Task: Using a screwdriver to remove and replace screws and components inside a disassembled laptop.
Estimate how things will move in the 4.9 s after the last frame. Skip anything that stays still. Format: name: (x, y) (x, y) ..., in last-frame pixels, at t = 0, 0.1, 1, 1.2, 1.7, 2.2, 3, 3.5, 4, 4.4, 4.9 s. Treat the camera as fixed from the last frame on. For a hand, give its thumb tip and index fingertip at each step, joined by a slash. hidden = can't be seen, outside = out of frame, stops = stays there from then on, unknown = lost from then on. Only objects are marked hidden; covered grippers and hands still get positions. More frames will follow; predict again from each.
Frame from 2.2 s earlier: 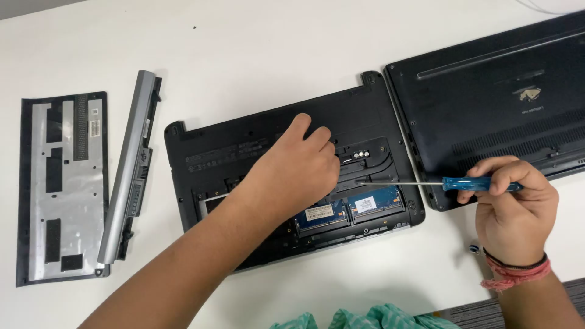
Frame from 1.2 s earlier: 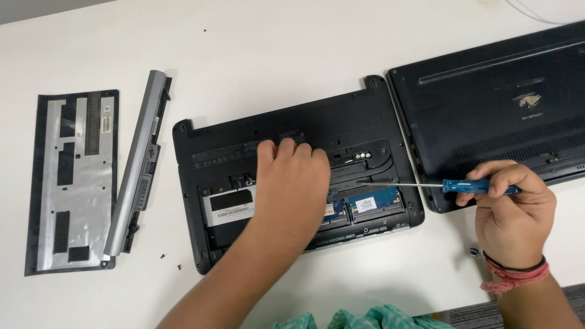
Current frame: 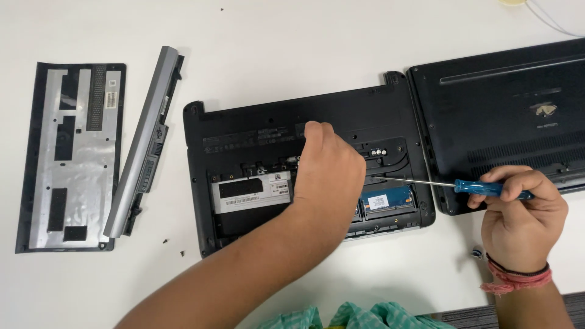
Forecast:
blue-handled screwdriver: (455, 186) (455, 185) (455, 186) (439, 187) (368, 216) (357, 213) (356, 220) stops
left hand: (322, 188)/(320, 174) (327, 202)/(319, 179) (323, 171)/(323, 165) (303, 192)/(304, 186) (247, 231)/(241, 216) (226, 237)/(220, 222) (204, 234)/(199, 222) (205, 232)/(200, 219) (205, 234)/(200, 221) (207, 235)/(203, 223) (207, 236)/(205, 226)
right hand: (498, 187)/(502, 203) (498, 185)/(501, 202) (497, 192)/(503, 199) (478, 202)/(489, 211) (389, 248)/(392, 243) (371, 253)/(377, 236) (342, 170)/(347, 163) (352, 171)/(335, 167) (346, 173)/(343, 160) (352, 172)/(339, 167) (348, 176)/(345, 164)

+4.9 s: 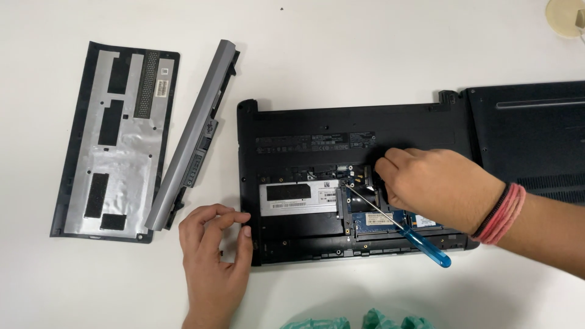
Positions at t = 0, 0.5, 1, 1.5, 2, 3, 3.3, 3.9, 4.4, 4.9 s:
right hand: (392, 183)/(389, 171) (393, 185)/(388, 171) (392, 181)/(377, 168) (390, 181)/(393, 175) (394, 175)/(384, 159) (396, 180)/(395, 175) (396, 182)/(392, 172) (391, 180)/(388, 168) (392, 182)/(373, 173) (391, 182)/(398, 178)

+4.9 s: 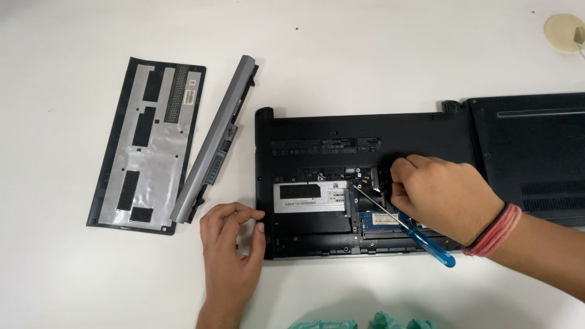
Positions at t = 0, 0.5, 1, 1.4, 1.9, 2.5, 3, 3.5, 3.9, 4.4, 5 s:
blue-handled screwdriver: (409, 228) (409, 228) (409, 228) (409, 228) (409, 228) (409, 228) (409, 228) (409, 228) (416, 229) (462, 206) (467, 191)
left hand: (260, 226)/(260, 216) (261, 226)/(261, 218) (259, 228)/(260, 218) (259, 228)/(259, 220) (249, 225)/(256, 215) (227, 224)/(233, 211) (174, 235)/(167, 221) (179, 230)/(176, 223) (187, 235)/(183, 229) (193, 233)/(189, 226) (194, 232)/(190, 225)
right hand: (398, 186)/(405, 182) (397, 183)/(398, 176) (397, 185)/(385, 177) (395, 189)/(394, 182) (394, 186)/(388, 177) (393, 185)/(382, 179) (395, 186)/(394, 180) (395, 188)/(390, 180) (434, 234)/(443, 212) (484, 225)/(488, 211) (504, 203)/(497, 189)

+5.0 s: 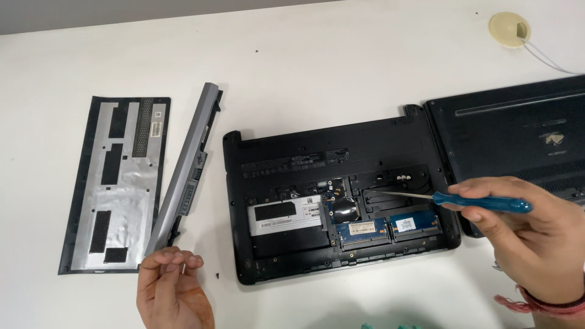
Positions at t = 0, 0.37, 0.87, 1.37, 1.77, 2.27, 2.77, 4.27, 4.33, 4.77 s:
blue-handled screwdriver: (433, 197) (425, 200) (420, 194) (389, 207) (415, 201) (424, 180) (419, 179) (404, 176) (399, 178) (400, 184)
left hand: (176, 264)/(171, 257) (174, 263)/(172, 257) (176, 269)/(173, 264) (175, 266)/(175, 260) (178, 263)/(178, 260) (177, 268)/(177, 257) (181, 262)/(178, 256) (424, 193)/(411, 176) (428, 196)/(411, 177) (429, 197)/(431, 165)
right hand: (471, 204)/(464, 191) (463, 206)/(461, 194) (452, 193)/(449, 176) (390, 233)/(409, 226) (464, 196)/(443, 218) (513, 159)/(479, 165) (510, 160)/(472, 167) (439, 178)/(404, 154) (439, 189)/(407, 156) (447, 192)/(425, 184)

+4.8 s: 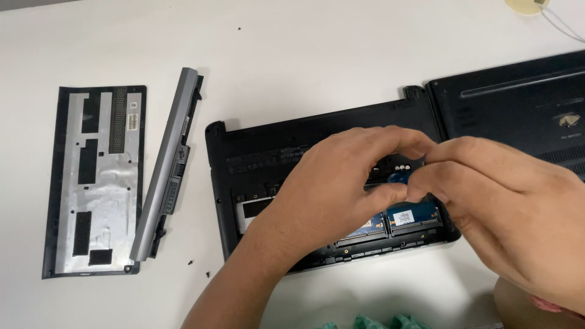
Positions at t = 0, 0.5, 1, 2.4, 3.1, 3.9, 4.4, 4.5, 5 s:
blue-handled screwdriver: (389, 181) (389, 190) (392, 194) (397, 182) (391, 178) (388, 181) (391, 179) stops
left hand: (422, 197)/(425, 159) (439, 204)/(403, 183) (406, 192)/(424, 176) (420, 201)/(392, 180) (414, 202)/(400, 173) (414, 197)/(408, 167) (423, 204)/(397, 175) (423, 206)/(397, 174) (425, 200)/(394, 173)
right hand: (442, 188)/(418, 179) (428, 202)/(427, 176) (454, 220)/(420, 197) (448, 192)/(430, 176) (417, 177)/(426, 161) (455, 184)/(418, 175) (431, 192)/(429, 155) stops

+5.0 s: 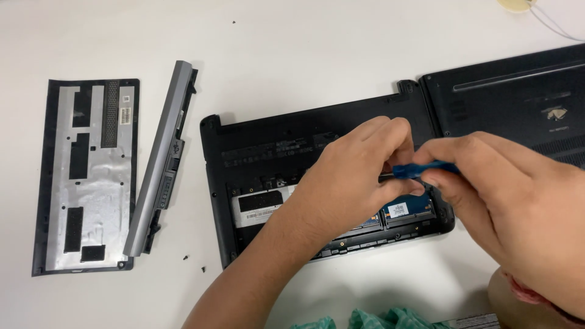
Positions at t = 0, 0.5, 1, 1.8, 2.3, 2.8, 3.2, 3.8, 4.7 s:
left hand: (427, 193)/(397, 166) (408, 188)/(406, 164) (419, 198)/(394, 186) (414, 182)/(388, 168) (408, 183)/(407, 172) (415, 190)/(411, 160) (422, 183)/(396, 161) (412, 179)/(391, 168) (411, 180)/(404, 160)
right hand: (432, 181)/(429, 151) (433, 195)/(410, 161) (428, 196)/(397, 167) (421, 175)/(419, 142) (444, 184)/(410, 164) (428, 180)/(426, 163) (424, 170)/(431, 146) (420, 178)/(430, 152) (446, 175)/(434, 162)

